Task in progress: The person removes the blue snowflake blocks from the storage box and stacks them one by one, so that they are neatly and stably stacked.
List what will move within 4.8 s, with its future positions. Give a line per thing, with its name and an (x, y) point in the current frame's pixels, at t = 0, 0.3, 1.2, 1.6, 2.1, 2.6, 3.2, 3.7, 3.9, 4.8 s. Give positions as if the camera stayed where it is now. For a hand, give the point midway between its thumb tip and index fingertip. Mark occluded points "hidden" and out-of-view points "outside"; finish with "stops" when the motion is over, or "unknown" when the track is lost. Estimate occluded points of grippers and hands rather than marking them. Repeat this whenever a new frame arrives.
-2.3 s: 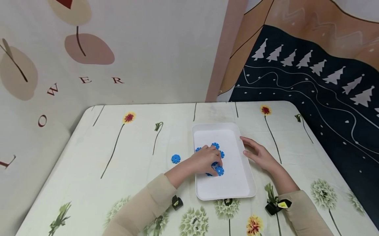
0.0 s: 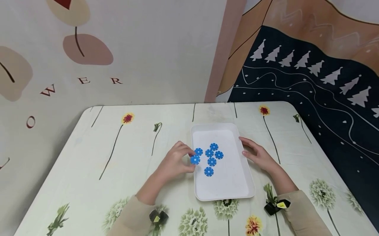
blue snowflake block: (195, 160) (189, 158) (175, 158) stops
left hand: (190, 162) (183, 160) (169, 160) (169, 161) (169, 161) (169, 161) (169, 161) (169, 159) (170, 158) (195, 166)

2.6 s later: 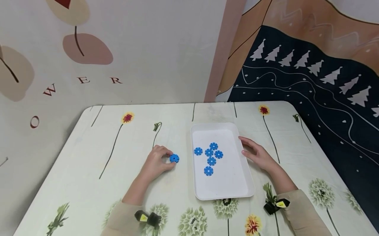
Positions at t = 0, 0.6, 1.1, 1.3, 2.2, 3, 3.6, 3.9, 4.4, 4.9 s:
left hand: (169, 160) (169, 160) (169, 159) (169, 158) (195, 165) (205, 174) (205, 175) (204, 175) (204, 174) (204, 170)

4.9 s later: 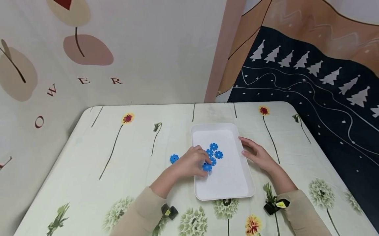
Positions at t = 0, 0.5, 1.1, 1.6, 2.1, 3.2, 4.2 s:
blue snowflake block: (207, 167) (202, 163) (188, 158) (180, 157) (174, 157) stops
left hand: (204, 170) (198, 165) (185, 159) (176, 159) (171, 158) stops

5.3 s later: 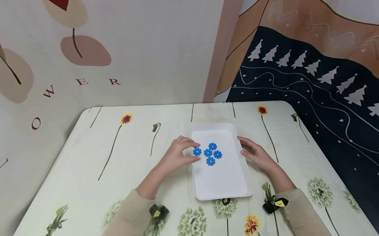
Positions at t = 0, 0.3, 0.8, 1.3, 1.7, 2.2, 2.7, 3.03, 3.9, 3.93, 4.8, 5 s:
blue snowflake block: (217, 155) (217, 155) (217, 155) (217, 155) (218, 154) (218, 155) (219, 155) (219, 153) (209, 152) (208, 152) (188, 153) (184, 154)
left hand: (194, 153) (202, 155) (212, 157) (215, 155) (215, 156) (216, 158) (216, 157) (216, 156) (207, 153) (206, 153) (185, 155) (180, 155)

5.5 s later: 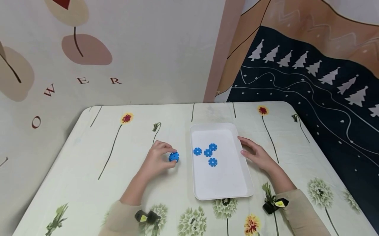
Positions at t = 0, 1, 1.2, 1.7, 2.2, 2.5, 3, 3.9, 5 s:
left hand: (171, 157) (169, 160) (169, 160) (170, 160) (170, 159) (169, 156) (180, 155) (206, 161) (208, 164)

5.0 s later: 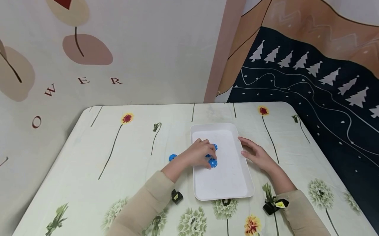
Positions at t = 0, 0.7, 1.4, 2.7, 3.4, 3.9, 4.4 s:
blue snowflake block: (213, 163) (212, 164) (212, 162) (191, 157) (178, 157) (173, 157) (173, 158)
left hand: (209, 164) (208, 166) (207, 164) (187, 159) (173, 159) (168, 158) (167, 159)

